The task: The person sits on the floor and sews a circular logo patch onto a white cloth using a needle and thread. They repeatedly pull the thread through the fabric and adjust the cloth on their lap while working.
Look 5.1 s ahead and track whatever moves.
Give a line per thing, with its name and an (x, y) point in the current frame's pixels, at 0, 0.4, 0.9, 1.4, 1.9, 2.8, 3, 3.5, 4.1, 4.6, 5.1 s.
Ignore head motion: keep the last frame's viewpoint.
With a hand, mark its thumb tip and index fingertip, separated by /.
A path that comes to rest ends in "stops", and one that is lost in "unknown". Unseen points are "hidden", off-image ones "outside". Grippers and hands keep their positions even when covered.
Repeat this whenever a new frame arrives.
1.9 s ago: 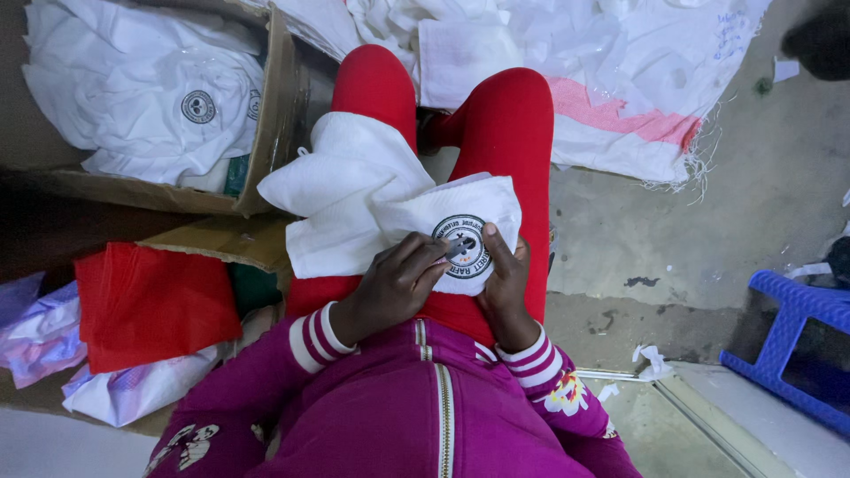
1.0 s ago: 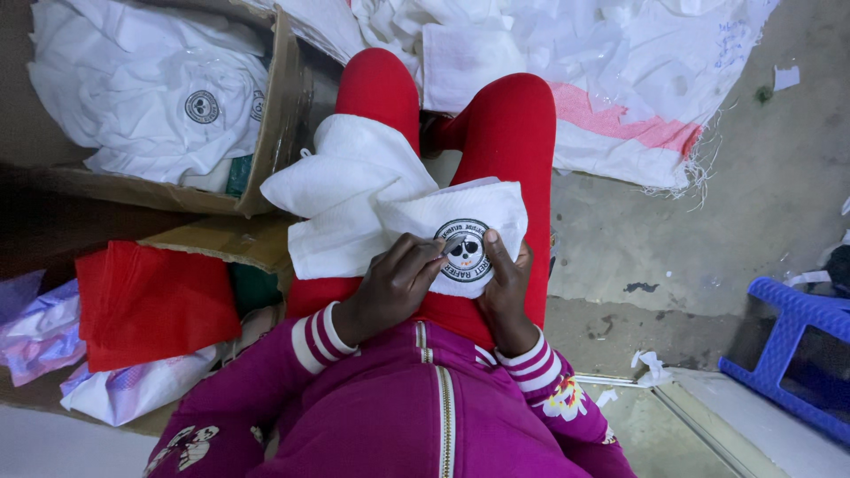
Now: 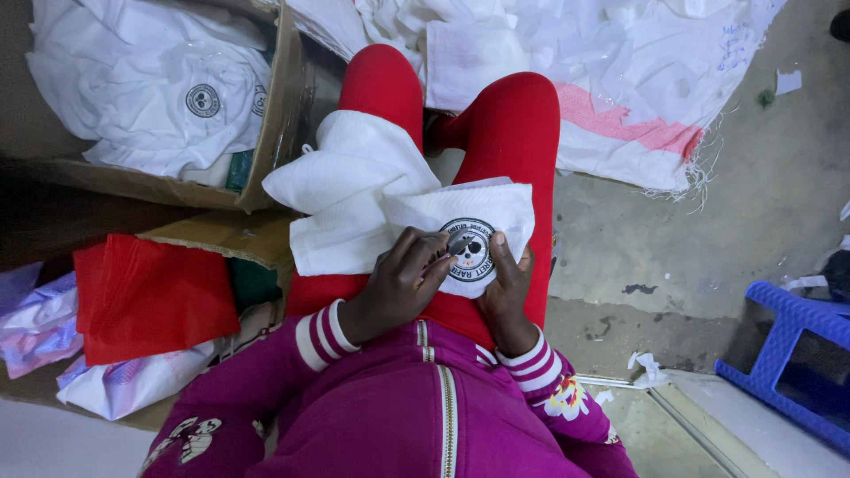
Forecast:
small thread snips: (446, 250) (448, 244) (453, 243) (406, 208) (453, 245) (443, 249) (434, 252) (450, 252) hidden hidden (470, 223)
white cloth with round logo: (404, 212) (402, 211) (403, 212) (419, 218) (409, 206) (405, 198) (407, 195) (399, 197) (410, 200) (406, 196) (404, 193)
left hand: (456, 263)/(453, 247) (456, 262)/(455, 251) (457, 261)/(454, 250) (416, 227)/(411, 202) (450, 257)/(457, 239) (453, 254)/(457, 248) (441, 265)/(448, 220) (463, 241)/(454, 250) (484, 249)/(501, 241) (503, 249)/(508, 235) (489, 229)/(484, 207)
right hand: (501, 240)/(495, 236) (513, 249)/(508, 244) (510, 247)/(503, 241) (519, 233)/(501, 212) (502, 242)/(503, 213) (511, 228)/(483, 246) (500, 228)/(482, 245) (491, 246)/(469, 266) (532, 221)/(484, 207) (531, 218)/(489, 197) (527, 227)/(491, 202)

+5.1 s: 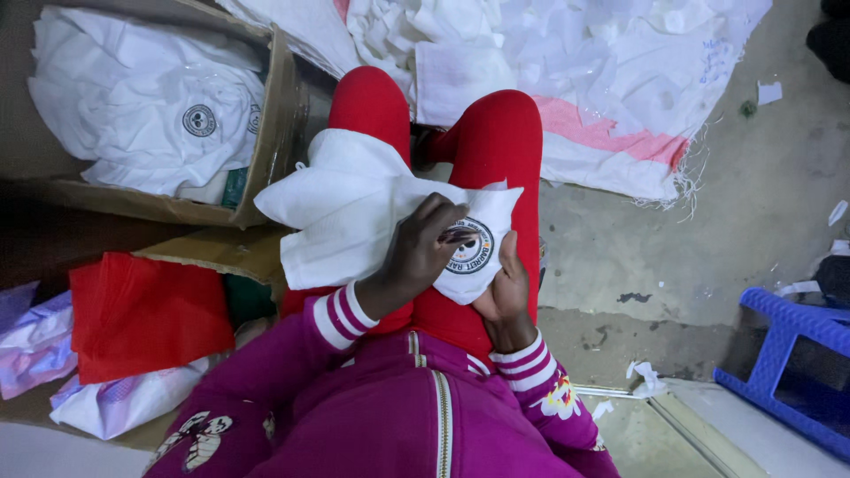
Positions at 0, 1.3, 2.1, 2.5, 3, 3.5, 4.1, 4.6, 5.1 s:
small thread snips: (454, 238) (431, 237) (404, 240) (449, 282) (452, 273) (450, 270) (450, 267) (436, 256) (446, 262)
white cloth with round logo: (390, 210) (385, 208) (397, 206) (407, 221) (404, 220) stops
left hand: (473, 243)/(467, 222) (454, 236)/(455, 217) (415, 269)/(412, 215) (459, 302)/(465, 264) (458, 290)/(457, 271) (458, 287)/(457, 268) (453, 283)/(457, 269) (444, 268)/(444, 254) (449, 265)/(448, 268)
right hand: (512, 240)/(476, 216) (487, 262)/(480, 219) (474, 237)/(469, 238) (512, 255)/(510, 244) (500, 245)/(495, 233) (496, 252)/(489, 245) (498, 253)/(491, 248) (499, 249)/(498, 237) (481, 259)/(479, 257)

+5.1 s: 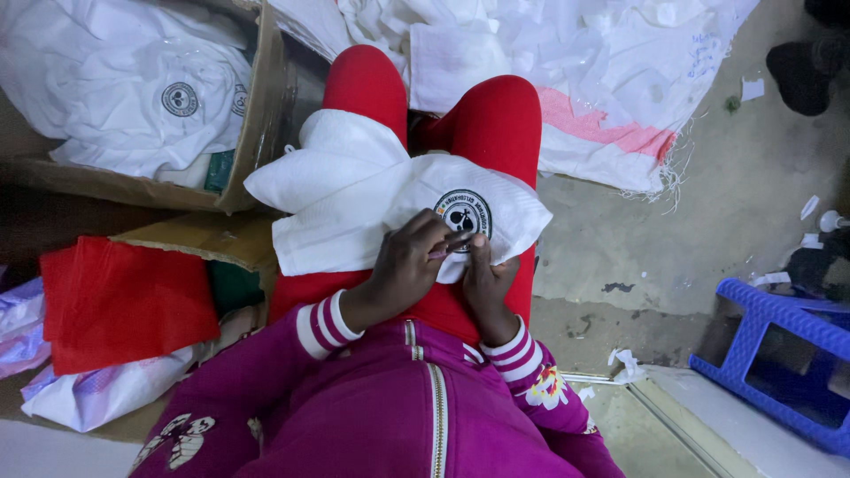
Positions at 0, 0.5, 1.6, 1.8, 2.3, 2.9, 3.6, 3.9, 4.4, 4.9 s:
small thread snips: (448, 247) (449, 236) hidden hidden (443, 238) (442, 243) (436, 232) (431, 232) (443, 230) (454, 228)
white cloth with round logo: (400, 200) (398, 193) (413, 214) (396, 201) (397, 197) (397, 196) (395, 195) (394, 195) (423, 203) (390, 196)
left hand: (450, 250)/(450, 253) (462, 247)/(474, 226) (411, 200)/(426, 179) (482, 302)/(507, 292) (441, 263)/(446, 221) (442, 269)/(451, 237) (444, 248)/(450, 212) (437, 242)/(443, 206) (413, 166)/(424, 120) (481, 213)/(475, 214)
right hand: (481, 245)/(478, 243) (512, 232)/(490, 216) (498, 227)/(480, 206) (509, 224)/(482, 215) (485, 223)/(489, 205) (483, 224)/(485, 208) (493, 238)/(503, 209) (485, 228)/(494, 195) (526, 231)/(492, 201) (497, 232)/(477, 210)

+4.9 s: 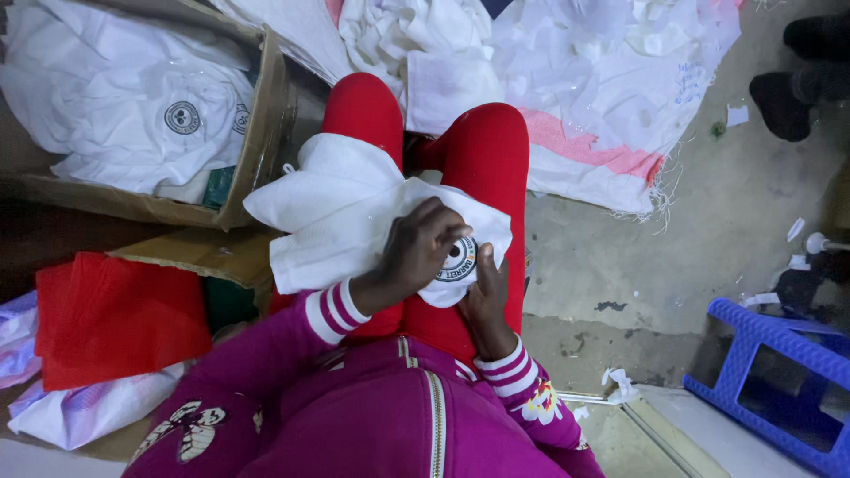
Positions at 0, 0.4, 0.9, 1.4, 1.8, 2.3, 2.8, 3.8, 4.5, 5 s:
small thread snips: (446, 251) (455, 250) (445, 247) (394, 211) (355, 183) (309, 150) hidden hidden (375, 276) (377, 230)
white cloth with round logo: (385, 218) (384, 222) (383, 218) (382, 218) (397, 222) (408, 226) (417, 254) (361, 217) (518, 227) (518, 227)
white cloth with round logo: (157, 114) (157, 114) (157, 114) (157, 114) (157, 114) (157, 114) (148, 119) (79, 87) (358, 229) (379, 225)
left hand: (471, 237)/(466, 237) (476, 257)/(468, 256) (475, 248)/(470, 247) (460, 222)/(458, 227) (449, 237)/(460, 204) (336, 160)/(355, 147) (219, 158)/(212, 163) (78, 103)/(103, 109) (388, 283)/(415, 277) (395, 242)/(391, 200)
right hand: (487, 255)/(468, 233) (492, 257)/(474, 233) (500, 249)/(474, 227) (503, 244)/(471, 228) (510, 254)/(498, 248) (532, 233)/(543, 223) (541, 224)/(533, 225) (520, 145)/(518, 145) (406, 302)/(406, 284) (484, 254)/(463, 214)

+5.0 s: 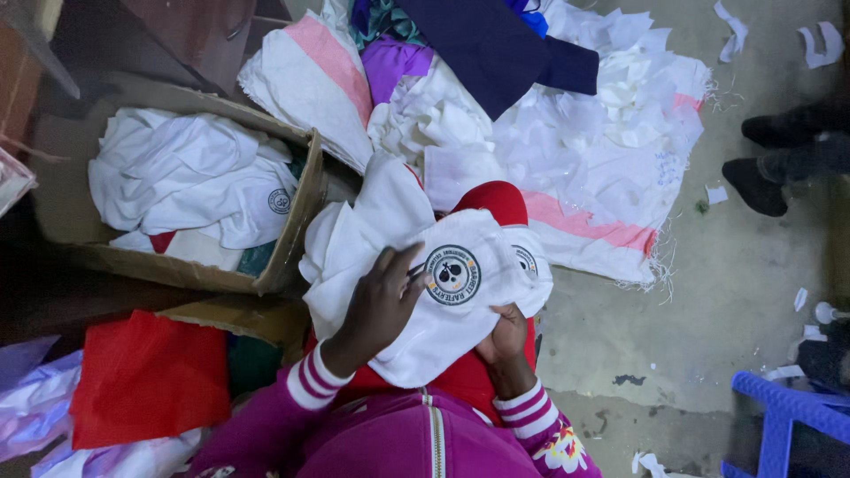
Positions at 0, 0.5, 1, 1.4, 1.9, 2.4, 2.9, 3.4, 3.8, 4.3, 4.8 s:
small thread snips: (413, 276) (393, 286) (386, 296) (453, 287) (435, 293) (439, 292) (448, 291) (452, 290) (454, 292) (446, 282) (452, 287)
white cloth with round logo: (412, 275) (422, 269) (419, 266) (402, 260) (418, 257) (419, 257) (426, 255) (423, 253) (425, 255) (429, 251) (431, 251)
left hand: (428, 287)/(425, 251) (419, 285)/(415, 299) (412, 298)/(404, 307) (457, 304)/(462, 262) (432, 305)/(445, 291) (441, 310)/(455, 308) (441, 306)/(451, 299) (448, 300)/(458, 285) (452, 307)/(462, 305) (442, 293)/(449, 282) (446, 298)/(455, 288)
right hand: (502, 303)/(482, 270) (538, 298)/(491, 266) (476, 290)/(476, 271) (468, 283)/(463, 264) (494, 280)/(484, 267) (492, 283)/(477, 278) (491, 275)/(478, 275) (488, 282)/(474, 269) (504, 280)/(486, 264) (495, 279)/(485, 270) (490, 282)/(483, 273)

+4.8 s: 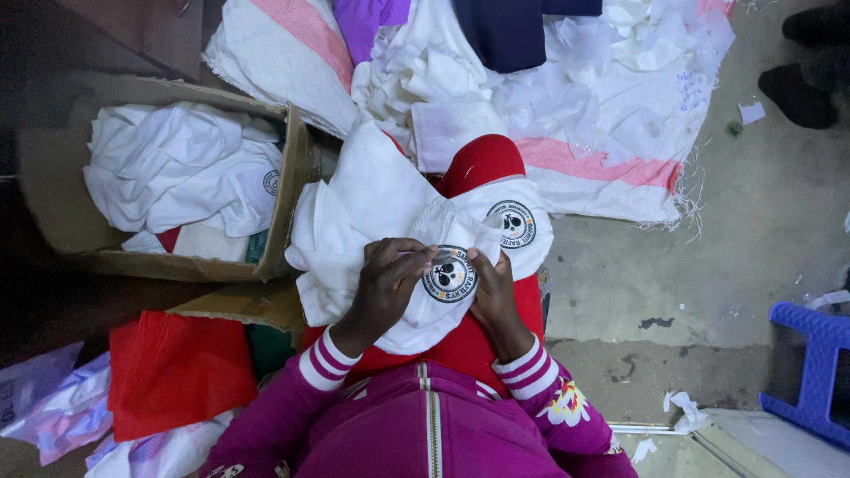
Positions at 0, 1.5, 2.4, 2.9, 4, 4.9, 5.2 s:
small thread snips: (434, 260) (425, 256) (436, 258) (428, 257) (440, 271) (446, 276) (448, 278)
left hand: (429, 272)/(437, 260) (427, 271)/(431, 256) (427, 271)/(437, 259) (426, 270)/(431, 249) (430, 287)/(439, 266) (440, 292)/(453, 276) (441, 292)/(455, 278)
right hand: (471, 251)/(465, 241) (474, 254)/(466, 242) (470, 255)/(464, 244) (475, 253)/(467, 243) (476, 248)/(467, 236) (487, 251)/(465, 255) (486, 242)/(466, 259)

